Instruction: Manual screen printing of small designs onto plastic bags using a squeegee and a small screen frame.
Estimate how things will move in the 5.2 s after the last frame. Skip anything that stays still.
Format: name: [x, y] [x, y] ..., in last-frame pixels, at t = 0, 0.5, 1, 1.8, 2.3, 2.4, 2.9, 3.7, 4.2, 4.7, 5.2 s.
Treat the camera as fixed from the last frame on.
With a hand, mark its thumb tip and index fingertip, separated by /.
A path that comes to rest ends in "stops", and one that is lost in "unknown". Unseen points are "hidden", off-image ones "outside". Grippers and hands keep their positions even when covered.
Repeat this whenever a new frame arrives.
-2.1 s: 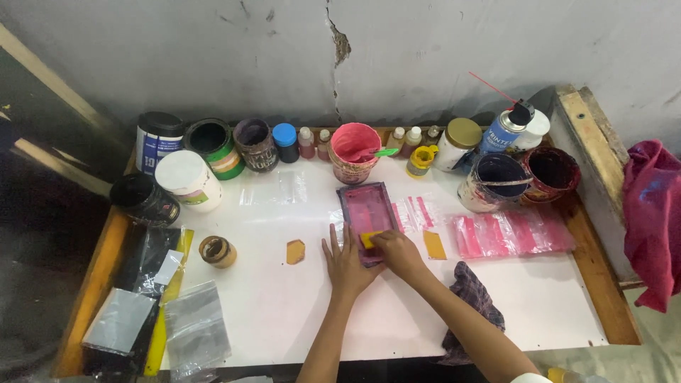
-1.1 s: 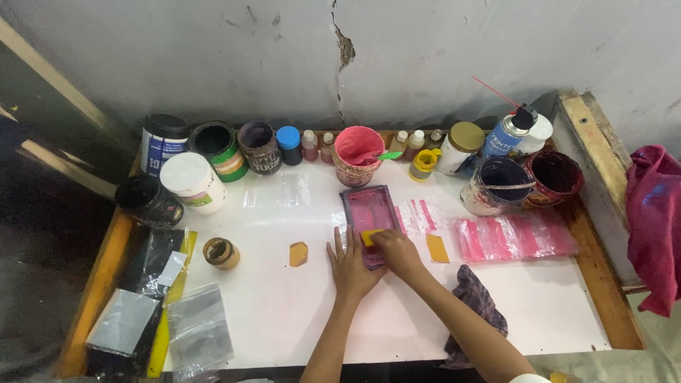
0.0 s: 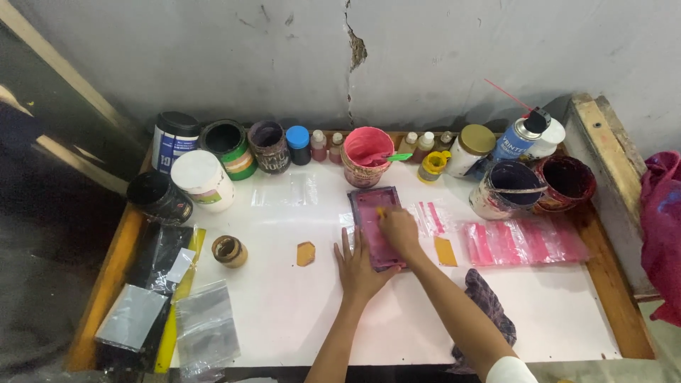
yellow squeegee: [382, 213] [376, 213] [376, 204] [380, 246] [379, 209] [379, 209] [390, 252] [396, 250] [391, 219] [372, 227] [377, 213]
right hand: [381, 217]/[384, 218] [377, 223]/[380, 224] [378, 207]/[375, 204] [387, 248]/[382, 246] [387, 210]/[378, 210] [384, 211]/[376, 209] [401, 254]/[395, 255] [400, 253]/[397, 251] [390, 229]/[391, 228] [366, 233]/[376, 237] [377, 219]/[380, 222]

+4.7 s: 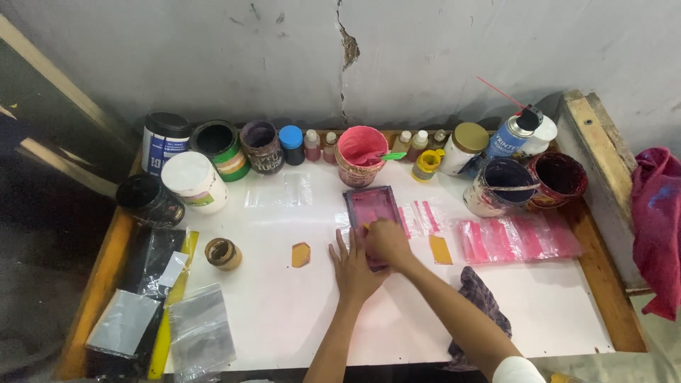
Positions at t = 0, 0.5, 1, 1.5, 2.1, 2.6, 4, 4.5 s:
yellow squeegee: [367, 227] [372, 213] [370, 210] [377, 244] [373, 204] [379, 228] [374, 227] [369, 209]
right hand: [361, 232]/[371, 237] [371, 219]/[375, 221] [379, 213]/[372, 210] [386, 246]/[381, 247] [377, 206]/[372, 205] [387, 228]/[379, 226] [375, 230]/[381, 233] [376, 208]/[367, 205]

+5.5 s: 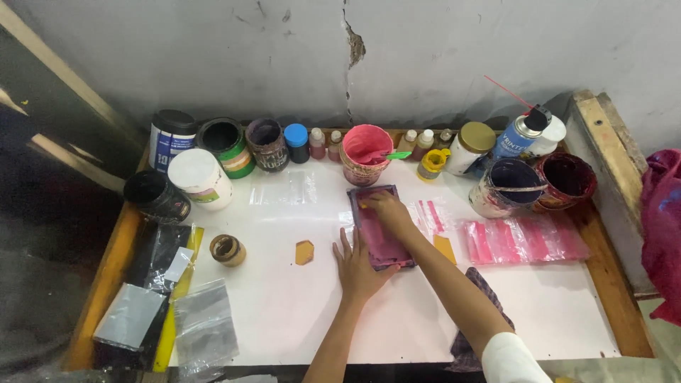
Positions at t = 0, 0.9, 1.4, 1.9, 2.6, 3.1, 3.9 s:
yellow squeegee: [364, 204] [384, 232] [381, 222] [397, 259] [401, 248] [378, 220] [371, 212]
right hand: [370, 206]/[361, 204] [385, 231]/[379, 230] [385, 220]/[378, 217] [395, 258]/[392, 258] [397, 248]/[393, 244] [376, 223]/[379, 220] [375, 208]/[367, 206]

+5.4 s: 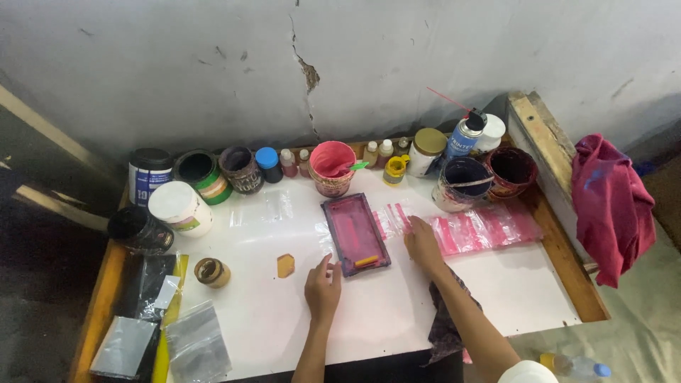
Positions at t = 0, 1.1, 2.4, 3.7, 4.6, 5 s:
small screen printing frame: [355, 234] [355, 231] [335, 238] stops
green-handled spatula: [352, 167] [352, 167] [352, 167] [350, 170] [358, 237] [352, 253]
left hand: [339, 266]/[331, 255] [340, 253]/[332, 243] [321, 259]/[313, 250] [309, 262]/[301, 250] stops
right hand: [410, 232]/[409, 217] [405, 230]/[414, 218] [404, 231]/[417, 216] [363, 166]/[357, 167] [378, 246]/[372, 245] [367, 272]/[361, 260]

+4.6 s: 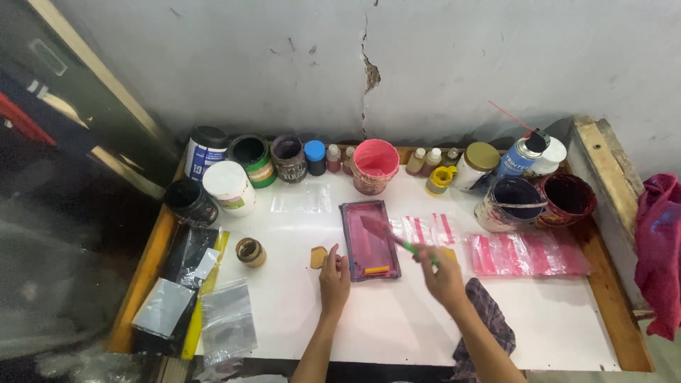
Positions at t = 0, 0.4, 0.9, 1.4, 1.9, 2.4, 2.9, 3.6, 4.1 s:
yellow squeegee: [377, 270] [377, 270] [377, 270] [377, 270] [377, 270] [371, 265] [364, 223] [369, 257] [367, 228]
green-handled spatula: [399, 240] [390, 255] [392, 254] [405, 180] [389, 171] stops
left hand: [344, 258]/[339, 245] [342, 260]/[338, 246] [343, 260]/[338, 246] [350, 263]/[339, 245] [386, 287]/[351, 237] [383, 279]/[350, 236] stops
right hand: [420, 254]/[414, 251] [406, 277]/[400, 264] [409, 272]/[403, 261] [430, 185]/[422, 186] [385, 240]/[381, 227] [371, 270]/[369, 263] [369, 227]/[366, 224] [377, 261]/[374, 258] [371, 234]/[365, 229]

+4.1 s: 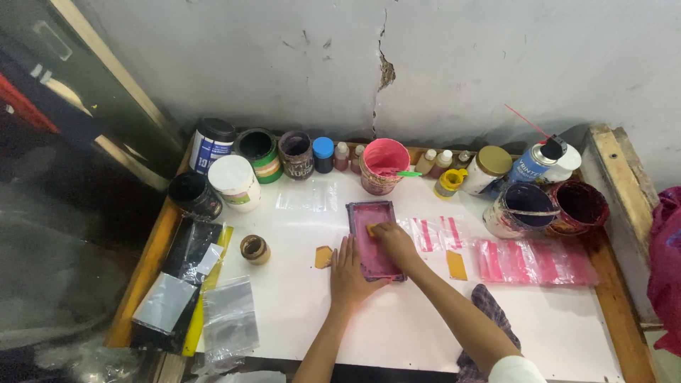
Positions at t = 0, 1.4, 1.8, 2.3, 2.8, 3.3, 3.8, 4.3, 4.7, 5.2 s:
yellow squeegee: [372, 230] [366, 239] [369, 266] [368, 216] [377, 252] [378, 271] [373, 268] [382, 230] [366, 235] [366, 224]
right hand: [377, 237]/[371, 231] [374, 240]/[367, 239] [377, 270]/[373, 269] [372, 220]/[367, 214] [383, 257]/[379, 254] [378, 273]/[375, 271] [375, 271]/[371, 266] [378, 238]/[381, 236] [362, 240]/[367, 243] [365, 231]/[368, 235]

